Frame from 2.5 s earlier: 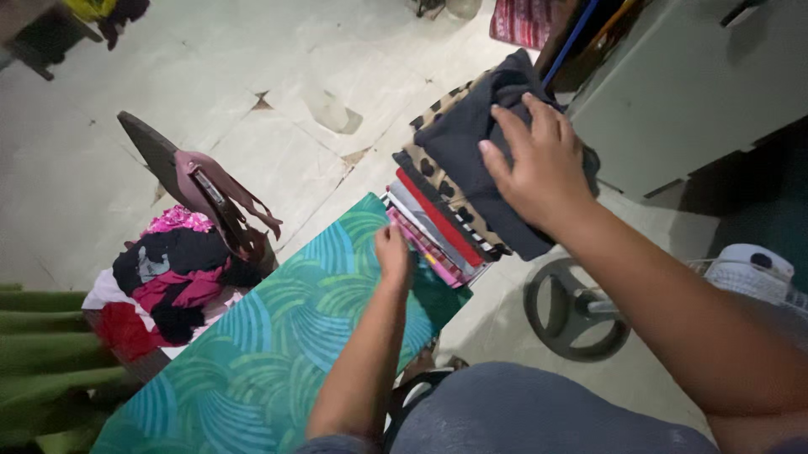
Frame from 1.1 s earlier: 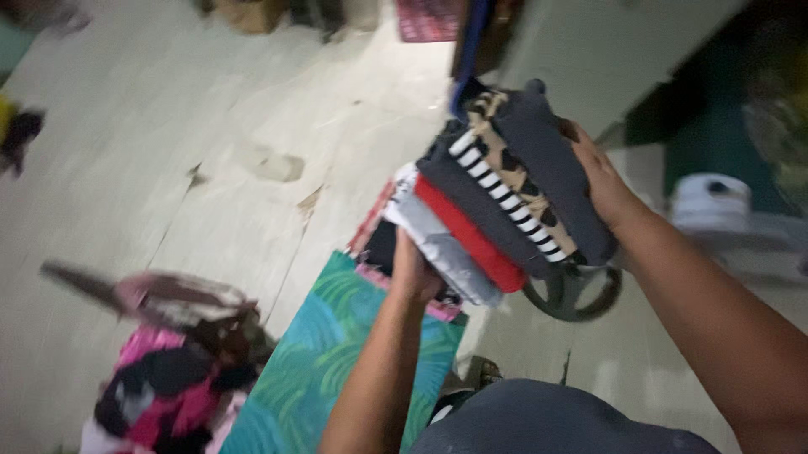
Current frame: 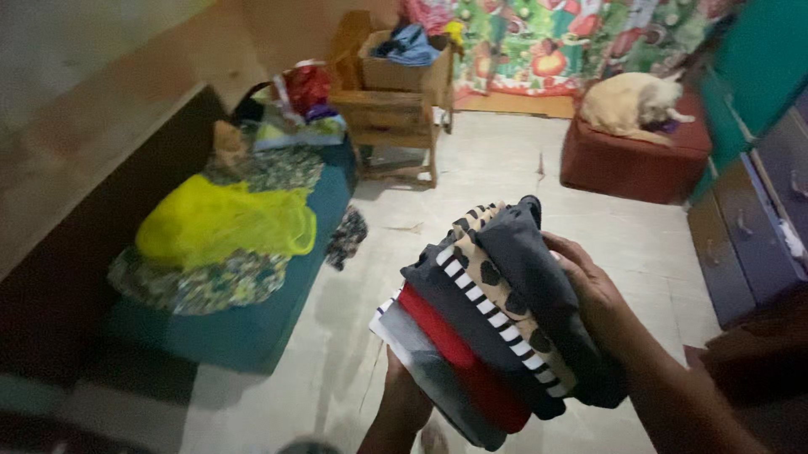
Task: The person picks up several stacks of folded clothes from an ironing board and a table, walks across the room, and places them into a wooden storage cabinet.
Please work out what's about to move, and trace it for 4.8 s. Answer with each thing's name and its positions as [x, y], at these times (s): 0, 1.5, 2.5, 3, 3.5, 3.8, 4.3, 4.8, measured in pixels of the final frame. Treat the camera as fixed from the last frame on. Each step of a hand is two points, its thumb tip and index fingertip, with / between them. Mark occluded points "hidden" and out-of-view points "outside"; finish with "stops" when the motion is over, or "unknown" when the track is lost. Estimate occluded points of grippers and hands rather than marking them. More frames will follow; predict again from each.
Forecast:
folded clothes stack with dark gray top and leopard-print layer: [499, 315] [501, 51] [454, 78] [440, 83] [421, 93] [405, 98] [405, 98] hidden
left hand: [402, 330]/[425, 313] [462, 88]/[477, 81] [423, 103]/[429, 102] [420, 97]/[424, 100] [434, 114]/[422, 109] [405, 128]/[396, 126] [426, 183]/[398, 178] [438, 297]/[431, 311]
right hand: [552, 252]/[544, 236] [517, 32]/[512, 25] [455, 84]/[452, 70] [444, 91]/[442, 80] [436, 105]/[430, 96] [467, 138]/[459, 134] [439, 190]/[434, 197] [445, 290]/[435, 295]

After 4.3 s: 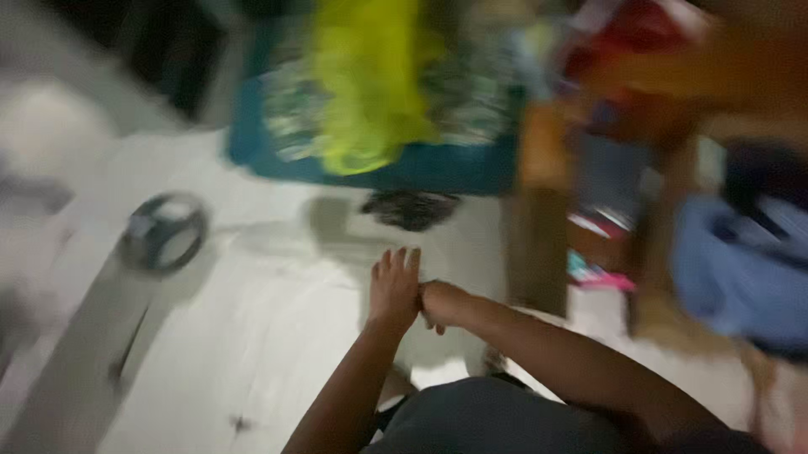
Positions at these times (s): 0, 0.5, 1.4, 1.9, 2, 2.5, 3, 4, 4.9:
left hand: [418, 294]/[412, 247] [173, 318]/[157, 310] outside outside outside outside outside outside outside
right hand: [424, 319]/[419, 312] [178, 326]/[189, 315] outside outside outside outside outside outside outside

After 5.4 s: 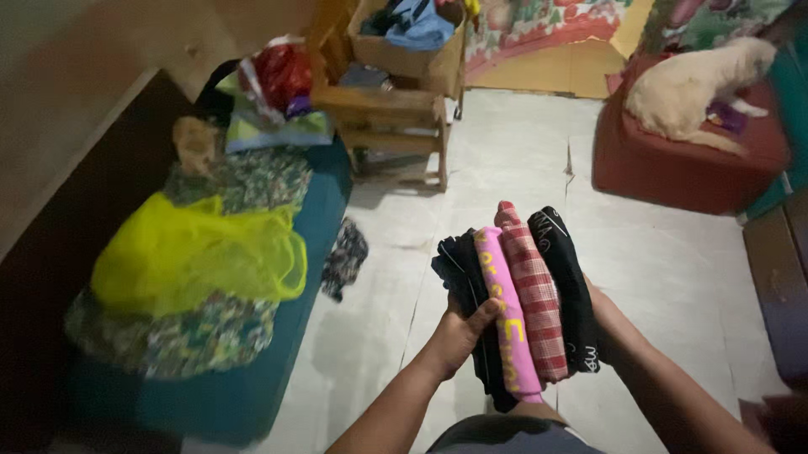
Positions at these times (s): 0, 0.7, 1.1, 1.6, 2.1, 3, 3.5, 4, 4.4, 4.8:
folded clothes stack with black top, plaid and pink layers: [518, 305] [482, 138] [456, 99] [392, 66] [386, 64] hidden hidden hidden hidden hidden
left hand: [494, 303]/[480, 276] [463, 129]/[453, 137] [428, 92]/[433, 107] [381, 101]/[374, 118] [377, 153]/[373, 158] [422, 235]/[419, 249] [551, 404]/[555, 429] outside outside unknown
right hand: [566, 268]/[544, 269] [513, 103]/[497, 115] [476, 67]/[475, 73] [388, 55]/[388, 41] [382, 98]/[378, 73] [425, 230]/[405, 251] [500, 383]/[483, 437] outside outside unknown

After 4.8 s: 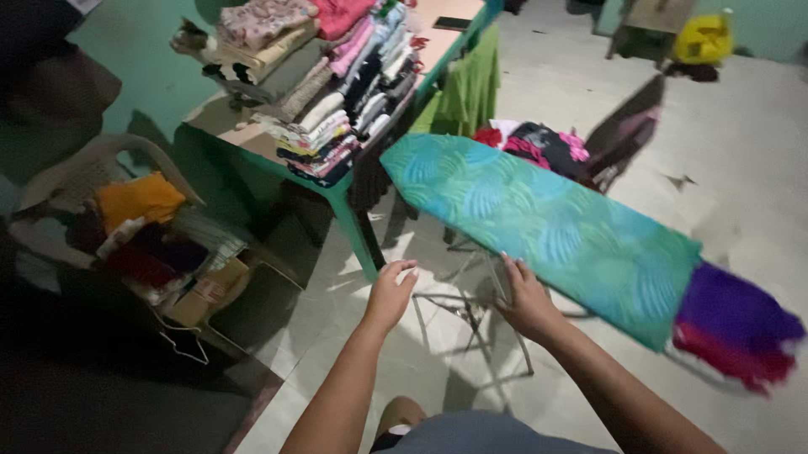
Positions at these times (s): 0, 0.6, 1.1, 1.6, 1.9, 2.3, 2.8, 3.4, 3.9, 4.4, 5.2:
folded clothes stack with pink unicorn-print top: [268, 44] [268, 44] [268, 44] [280, 42] [283, 43] [277, 32] [261, 6] [339, 11] [476, 215] outside hidden
left hand: [415, 275]/[414, 265] [299, 127]/[303, 131] [285, 102]/[293, 103] [268, 95]/[278, 88] [268, 96]/[281, 88] [251, 57]/[266, 45] [227, 45]/[256, 21] [313, 69]/[355, 68] [446, 190]/[478, 229] outside outside
right hand: [493, 303]/[506, 253] [339, 98]/[333, 47] [277, 40]/outside [259, 6]/[271, 9] [262, 7]/[272, 7] [260, 9]/[268, 4] [228, 9]/outside [298, 18]/outside [434, 205]/[491, 202] outside unknown

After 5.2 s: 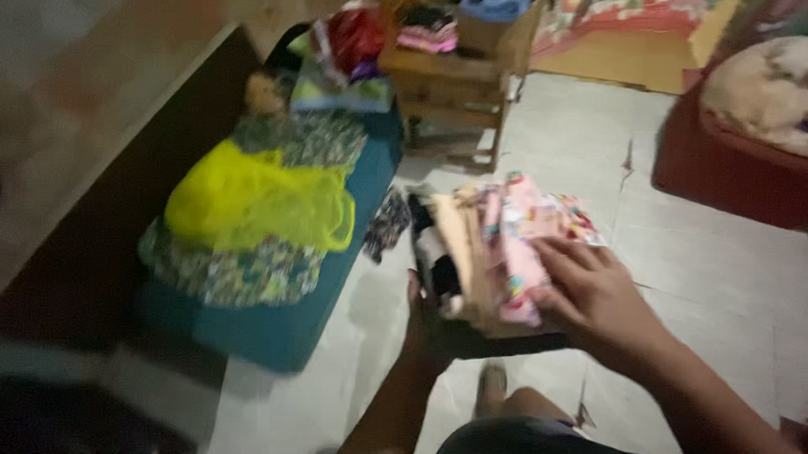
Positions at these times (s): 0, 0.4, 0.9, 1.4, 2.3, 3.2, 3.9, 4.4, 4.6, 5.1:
folded clothes stack with pink unicorn-print top: [499, 265] [547, 136] [519, 70] [547, 59] [504, 60] [468, 50] hidden hidden hidden hidden
left hand: [407, 279]/[441, 275] [498, 207]/[490, 186] [460, 120]/[493, 128] [499, 96]/[518, 115] [476, 98]/[475, 99] [452, 160]/[443, 162] [587, 334]/[578, 345] outside outside unknown
right hand: [533, 289]/[536, 241] [576, 175]/[576, 156] [524, 113]/[535, 100] [537, 113]/[553, 88] [495, 112]/[488, 95] [447, 148]/[431, 142] [466, 286]/[433, 290] outside outside unknown

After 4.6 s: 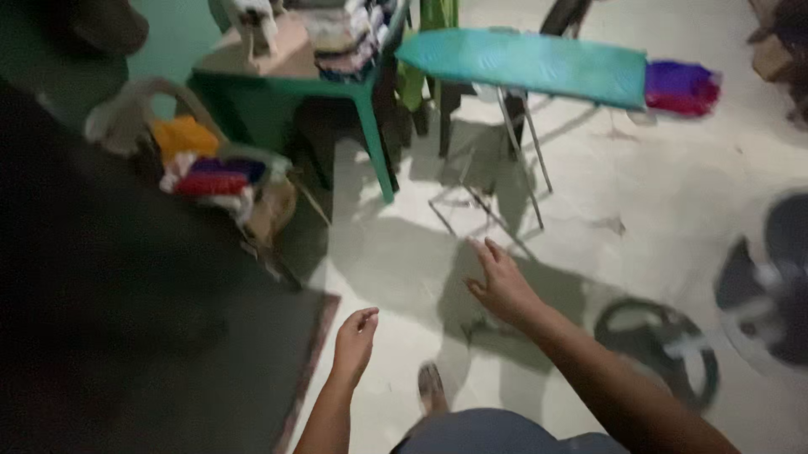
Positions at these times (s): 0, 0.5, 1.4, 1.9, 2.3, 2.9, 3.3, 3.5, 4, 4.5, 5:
folded clothes stack with coral-pink top and striped layer: hidden hidden outside outside outside outside outside [458, 30] [484, 196] [610, 336] outside
left hand: [374, 314]/[374, 309] [376, 115]/[379, 117] outside outside outside outside outside [432, 16]/[452, 45] [519, 133]/[533, 175] [730, 284]/[681, 349] outside
right hand: [466, 283]/[471, 239] [411, 118]/[420, 86] outside outside outside outside outside [459, 32]/[482, 44] [540, 245]/[542, 259] [616, 376]/[620, 405] outside

